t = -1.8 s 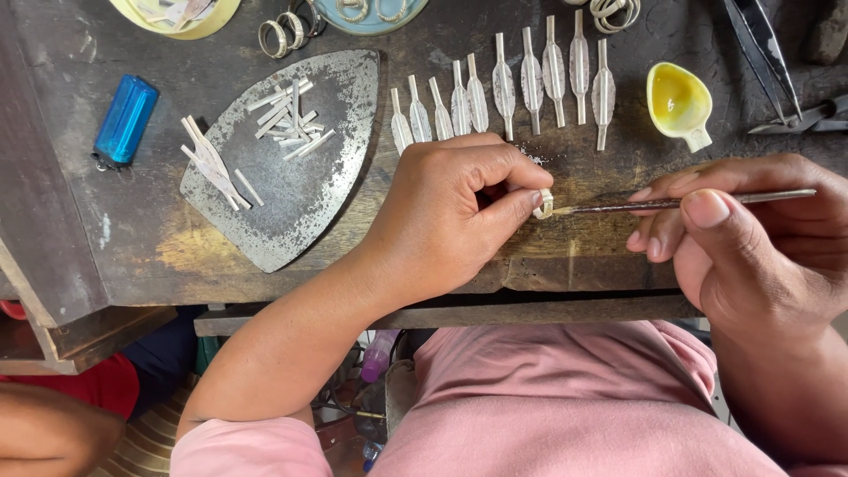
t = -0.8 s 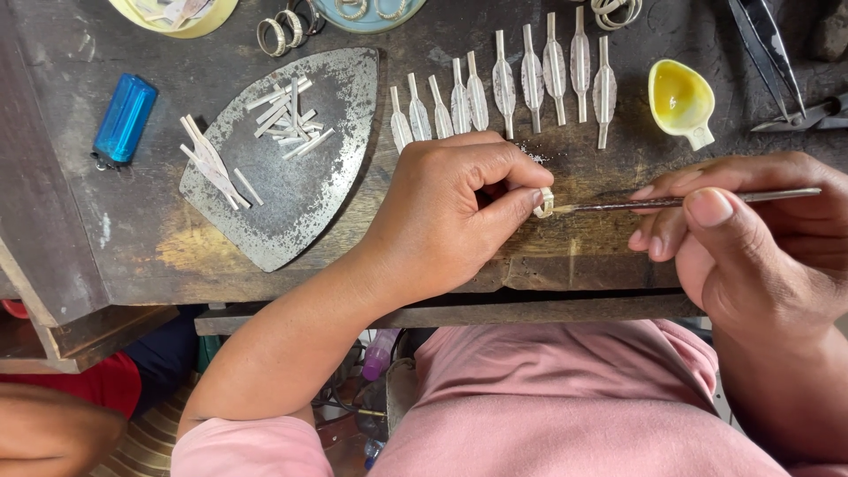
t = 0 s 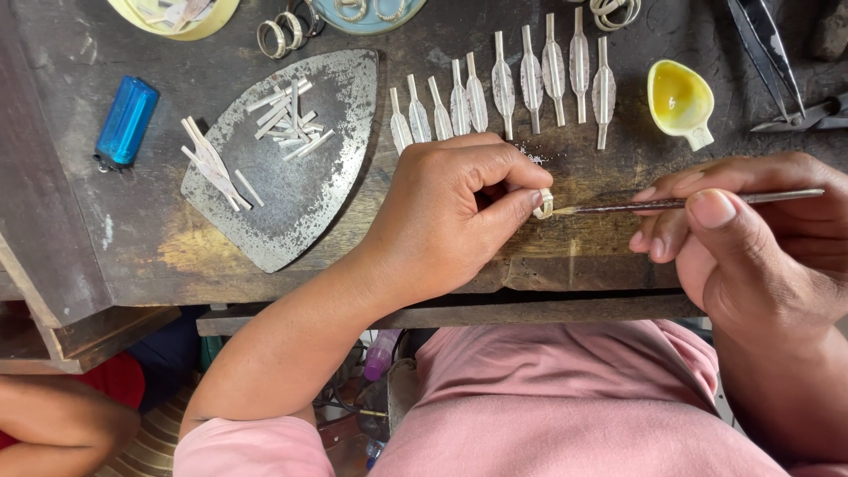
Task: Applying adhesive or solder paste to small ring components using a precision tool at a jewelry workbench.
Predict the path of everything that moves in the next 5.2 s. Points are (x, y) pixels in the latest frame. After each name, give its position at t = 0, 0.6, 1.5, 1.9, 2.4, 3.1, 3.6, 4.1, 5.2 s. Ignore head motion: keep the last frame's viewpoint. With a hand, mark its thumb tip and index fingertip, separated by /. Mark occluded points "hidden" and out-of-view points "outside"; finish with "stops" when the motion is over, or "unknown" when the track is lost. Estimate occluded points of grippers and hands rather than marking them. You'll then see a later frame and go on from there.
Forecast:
small silver ring: (545, 203) (544, 227) (552, 213) (555, 217) stops
thin brown-handled brush: (686, 203) (740, 180) (710, 186) (698, 193) (700, 195) (700, 199) (700, 202) (701, 202) outside
left hand: (535, 191)/(547, 188) (538, 231)/(542, 223) (544, 224)/(548, 208) (548, 226)/(551, 218) stops
right hand: (711, 197)/(701, 196) (800, 163)/(735, 173) (757, 174)/(722, 174) (737, 187)/(697, 182) (741, 191)/(704, 184) (744, 196)/(700, 188) (737, 200)/(699, 190) (746, 200)/(705, 193) outside

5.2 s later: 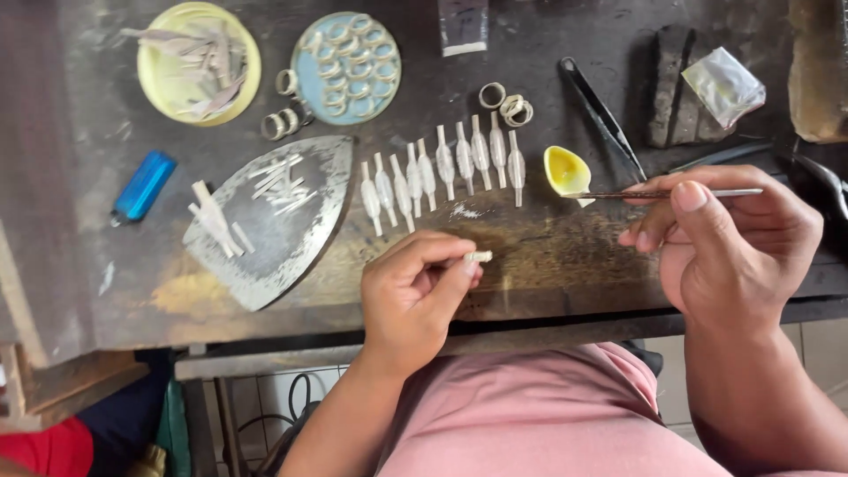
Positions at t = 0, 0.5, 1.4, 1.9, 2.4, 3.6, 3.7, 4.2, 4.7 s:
small silver ring: (480, 256) (480, 246) (474, 246) (472, 250) (474, 250) (447, 231) (447, 230) (446, 233) (445, 240)
thin brown-handled brush: (662, 193) (651, 179) (657, 183) (660, 212) (580, 249) (560, 209) (556, 209) (565, 212) (562, 218)
left hand: (470, 258)/(475, 253) (472, 245)/(476, 238) (470, 252)/(470, 243) (468, 258)/(469, 252) (468, 259)/(469, 252) (439, 232)/(438, 224) (437, 232)/(439, 222) (437, 235)/(439, 225) (436, 241)/(438, 234)
right hand: (687, 186)/(679, 196) (659, 174)/(662, 172) (665, 175)/(662, 178) (675, 210)/(671, 214) (603, 253)/(586, 237) (564, 206)/(563, 202) (559, 206)/(557, 203) (569, 207)/(569, 205) (564, 212)/(565, 209)

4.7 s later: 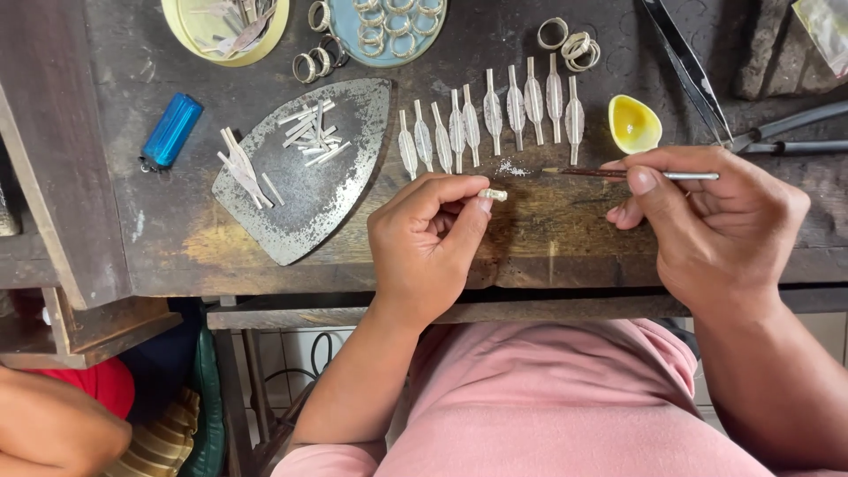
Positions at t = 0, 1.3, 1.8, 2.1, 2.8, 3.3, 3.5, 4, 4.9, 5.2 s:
small silver ring: (493, 195) (502, 213) stops
thin brown-handled brush: (631, 174) (605, 200) (607, 199) (607, 202) stops
left hand: (482, 196)/(486, 188) (495, 206)/(502, 194) stops
right hand: (634, 167)/(635, 163) (627, 206)/(611, 184) (627, 206)/(610, 184) (628, 204)/(612, 189) (625, 205)/(610, 194) (624, 205)/(612, 194) stops

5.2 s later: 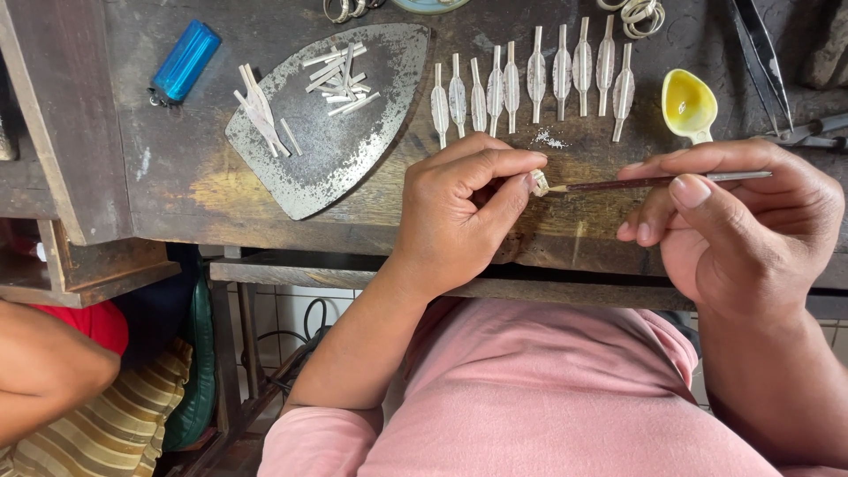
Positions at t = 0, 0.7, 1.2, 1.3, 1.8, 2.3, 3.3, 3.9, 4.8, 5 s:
small silver ring: (538, 183) (538, 183) (539, 182) (539, 182) (539, 182) (539, 182) (540, 182) (548, 194) (558, 194) (559, 193)
thin brown-handled brush: (659, 182) (658, 181) (658, 179) (659, 178) (658, 183) (659, 182) (666, 180) (686, 191) stops
left hand: (532, 174)/(543, 161) (533, 174)/(543, 161) (533, 174)/(543, 161) (534, 173)/(545, 160) (532, 172)/(543, 159) (533, 172)/(544, 158) (535, 173)/(546, 160) (541, 188)/(548, 176) (548, 201)/(551, 194) (548, 199)/(551, 192)
right hand: (681, 183)/(669, 171) (685, 181)/(666, 169) (687, 180)/(667, 167) (689, 177)/(664, 169) (690, 183)/(662, 171) (688, 182)/(662, 170) (702, 176)/(673, 170) (731, 187)/(695, 182) (718, 184)/(684, 177) (713, 187)/(682, 179)

